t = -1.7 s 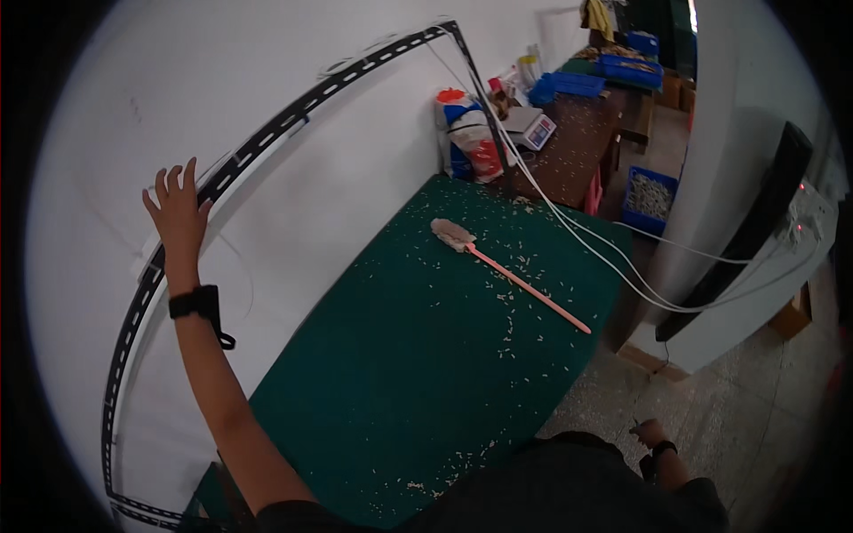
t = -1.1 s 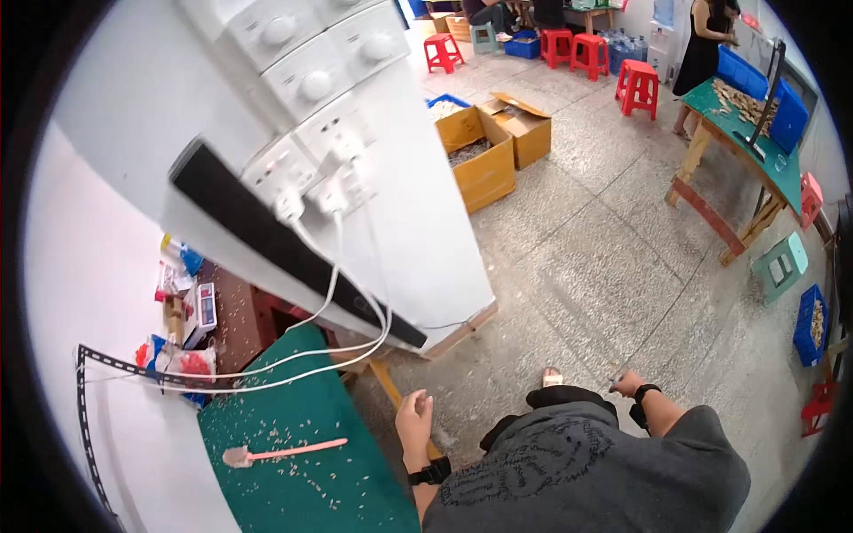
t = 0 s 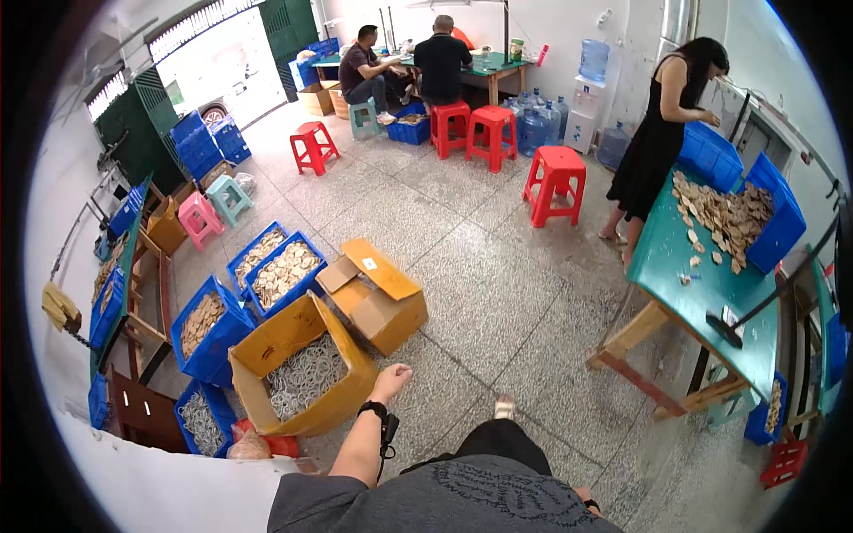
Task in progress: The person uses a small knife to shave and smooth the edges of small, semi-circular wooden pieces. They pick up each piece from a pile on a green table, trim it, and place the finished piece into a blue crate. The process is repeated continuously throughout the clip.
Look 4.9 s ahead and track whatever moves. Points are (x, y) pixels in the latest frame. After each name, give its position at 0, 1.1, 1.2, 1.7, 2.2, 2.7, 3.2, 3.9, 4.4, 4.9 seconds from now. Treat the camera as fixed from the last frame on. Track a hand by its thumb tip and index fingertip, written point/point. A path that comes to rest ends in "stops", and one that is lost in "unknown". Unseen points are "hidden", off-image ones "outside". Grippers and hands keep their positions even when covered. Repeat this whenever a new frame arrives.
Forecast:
blue-handled cutters: hidden hidden hidden (355, 149) (298, 158) (260, 166) (213, 195) (165, 232) (161, 236) (157, 241)
left hand: (410, 379)/(408, 376) (371, 202)/(370, 207) (363, 211)/(362, 217) (333, 249)/(336, 252) (272, 177)/(273, 181) (272, 227)/(276, 232) (180, 221)/(181, 227) (108, 251)/(106, 253) (70, 274)/(66, 276) (48, 279)/(46, 280)
right hand: (559, 491)/(563, 498) (509, 211)/(516, 212) (492, 194)/(499, 195) (354, 151)/(359, 152) (357, 154)/(364, 158) (261, 166)/(264, 166) (231, 186)/(233, 186) (166, 232)/(169, 231) (165, 242)/(167, 240) (152, 251)/(154, 250)

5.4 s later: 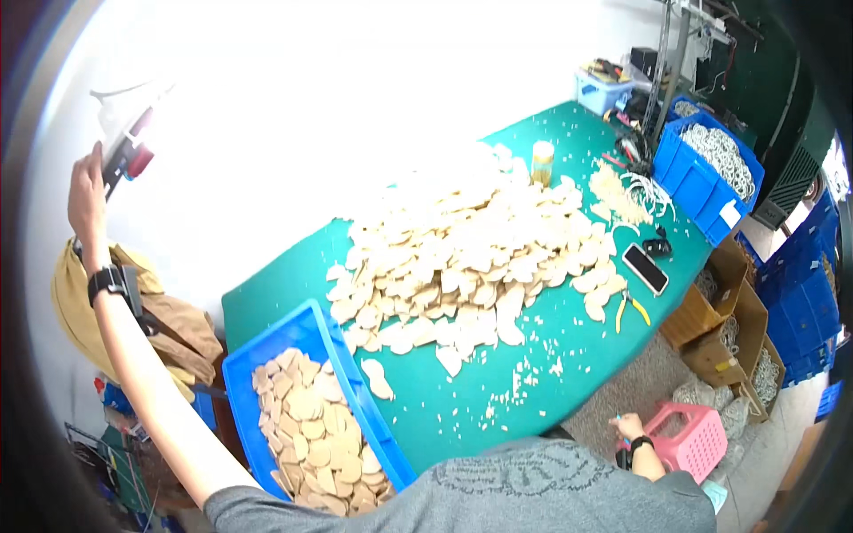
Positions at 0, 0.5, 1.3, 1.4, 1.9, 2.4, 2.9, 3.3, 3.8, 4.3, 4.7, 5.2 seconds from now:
blue-handled cutters: (620, 421) (645, 412) (572, 345) (559, 352) (520, 381) (509, 379) (504, 375) (504, 375) (508, 369) (487, 389) (492, 388) (532, 371)
semi-circular wooden piece: hidden hidden (482, 382) (490, 394) (482, 401) (471, 396) (469, 393) (469, 394) (469, 396) (477, 422) (335, 425) hidden
semi-circular wooden piece: (381, 386) (381, 386) (381, 386) (381, 386) (381, 386) (381, 386) (381, 386) (381, 386) (381, 386) (381, 386) (381, 386) (413, 398)
left hand: (99, 153)/(94, 147) (236, 229)/(219, 213) (485, 379)/(476, 375) (488, 388)/(481, 379) (483, 393)/(478, 381) (474, 388)/(470, 378) (473, 385)/(469, 375) (474, 386)/(469, 375) (471, 391)/(467, 378) (469, 416)/(480, 406) (349, 412)/(324, 409) (411, 387)/(397, 382)
right hand: (611, 423)/(615, 428) (633, 411)/(635, 412) (565, 359)/(561, 348) (552, 368)/(546, 356) (516, 397)/(510, 385) (500, 394)/(497, 384) (497, 389)/(498, 385) (498, 389)/(498, 386) (499, 386)/(497, 382) (478, 400)/(473, 401) (484, 398)/(482, 398) (521, 381)/(517, 378)

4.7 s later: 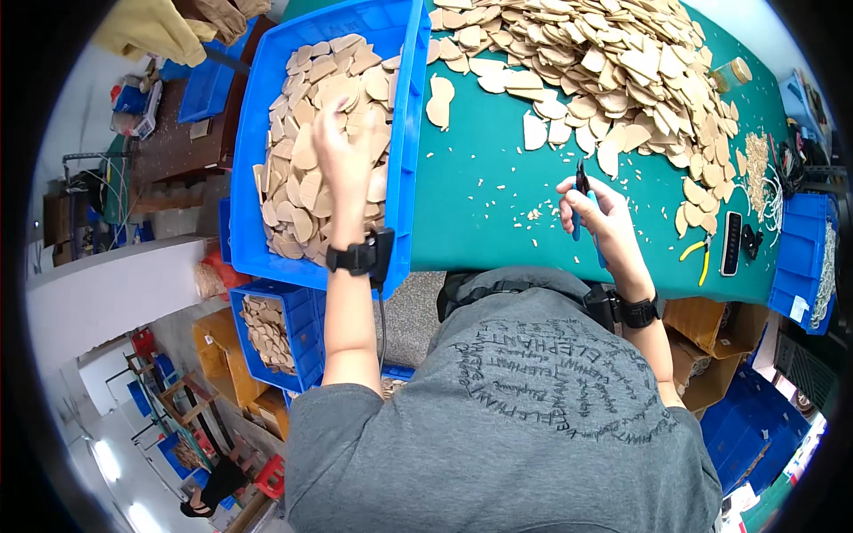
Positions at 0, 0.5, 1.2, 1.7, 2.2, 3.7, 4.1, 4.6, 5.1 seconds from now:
blue-handled cutters: (582, 191) (623, 211) (600, 195) (598, 195) (595, 197) (600, 193) (591, 202) stops
semi-circular wooden piece: (437, 112) (461, 146) (560, 180) (557, 184) (555, 185) (553, 178) (555, 191) stops
left hand: (388, 113)/(358, 99) (466, 133)/(455, 120) (560, 183)/(556, 161) (560, 187)/(556, 163) (558, 189)/(554, 166) (565, 164)/(568, 152) (569, 183)/(567, 165) stops
right hand: (569, 194)/(561, 192) (607, 210)/(602, 205) (582, 203)/(578, 193) (583, 203)/(580, 196) (582, 203)/(578, 200) (586, 199)/(584, 190) (578, 212)/(573, 199) (579, 212)/(576, 205) (577, 210)/(574, 206)

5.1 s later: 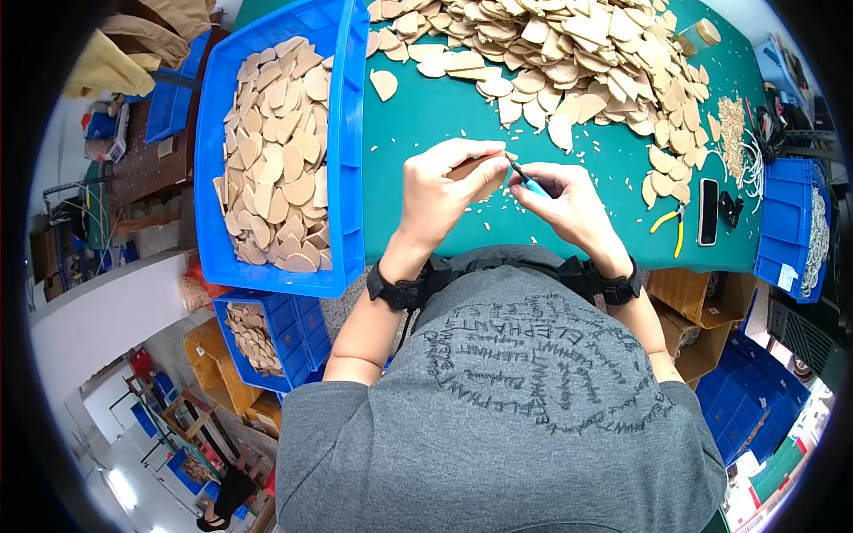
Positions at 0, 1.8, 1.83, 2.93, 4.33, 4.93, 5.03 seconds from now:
blue-handled cutters: (528, 181) (626, 65) (623, 64) (561, 175) (544, 186) stops
bunch of wooden pieces: hidden (581, 42) (581, 42) (518, 117) stops
left hand: (499, 167)/(497, 147) (552, 38)/(544, 2) (551, 41)/(546, 6) (489, 179)/(478, 161) (510, 168)/(503, 145) stops
right hand: (515, 191)/(514, 186) (619, 65)/(627, 46) (613, 64)/(619, 44) (553, 181)/(549, 166) (529, 193)/(523, 176) stops

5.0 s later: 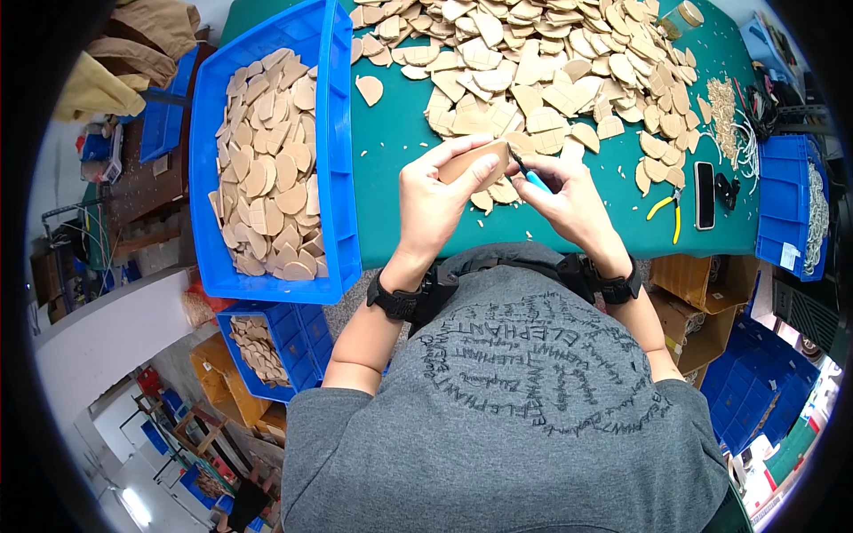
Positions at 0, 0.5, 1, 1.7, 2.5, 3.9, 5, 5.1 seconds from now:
blue-handled cutters: (530, 176) (547, 160) (559, 168) (578, 180) (550, 205) (529, 180) (564, 185) (572, 188)
semi-circular wooden piece: (475, 165) (472, 167) (492, 185) (393, 197) hidden hidden hidden hidden
semi-circular wooden piece: hidden hidden hidden (481, 176) (451, 164) (476, 174) hidden hidden
left hand: (497, 162)/(487, 140) (485, 160)/(480, 140) (484, 164)/(498, 154) (379, 182)/(380, 173) (455, 178)/(450, 162) (496, 179)/(490, 150) (488, 174)/(487, 153) (488, 175)/(498, 157)
right hand: (516, 183)/(510, 171) (527, 167)/(525, 163) (532, 184)/(524, 161) (561, 191)/(555, 189) (531, 214)/(531, 210) (513, 191)/(510, 177) (548, 194)/(545, 184) (554, 195)/(551, 184)

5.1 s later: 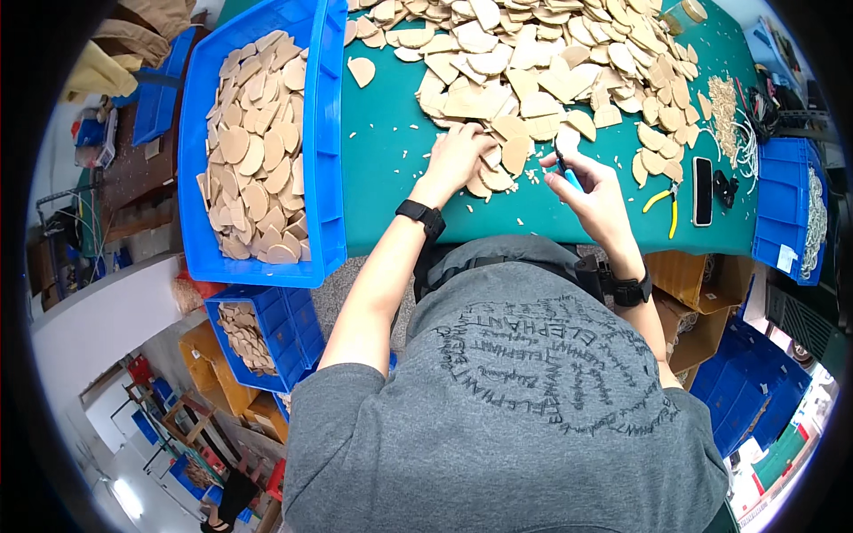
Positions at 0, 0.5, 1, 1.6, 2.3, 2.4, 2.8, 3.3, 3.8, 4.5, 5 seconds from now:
blue-handled cutters: (566, 172) (541, 172) (537, 164) (536, 163) (538, 165) (539, 163) (560, 157) (558, 166) (536, 168) stops
semi-circular wooden piece: (489, 155) (494, 149) (484, 154) (484, 158) (485, 160) (484, 160) (288, 142) hidden hidden hidden hidden
semi-circular wooden piece: (477, 185) (477, 185) (477, 185) (477, 185) (477, 185) (477, 185) (477, 185) (477, 177) (479, 149) stops
left hand: (480, 160)/(491, 141) (497, 146)/(495, 144) (497, 152)/(494, 143) (499, 157)/(494, 146) (498, 159)/(491, 151) (496, 159)/(492, 152) (293, 135)/(268, 129) (489, 187)/(470, 164) (477, 147)/(478, 130) (484, 147)/(482, 128) (483, 151)/(482, 131)
right hand: (547, 178)/(545, 168) (523, 180)/(523, 166) (518, 171)/(519, 159) (521, 171)/(518, 164) (522, 175)/(520, 167) (524, 169)/(522, 165) (541, 163)/(537, 161) (540, 173)/(538, 168) (518, 177)/(516, 166) (519, 168)/(517, 161) (522, 169)/(519, 165)

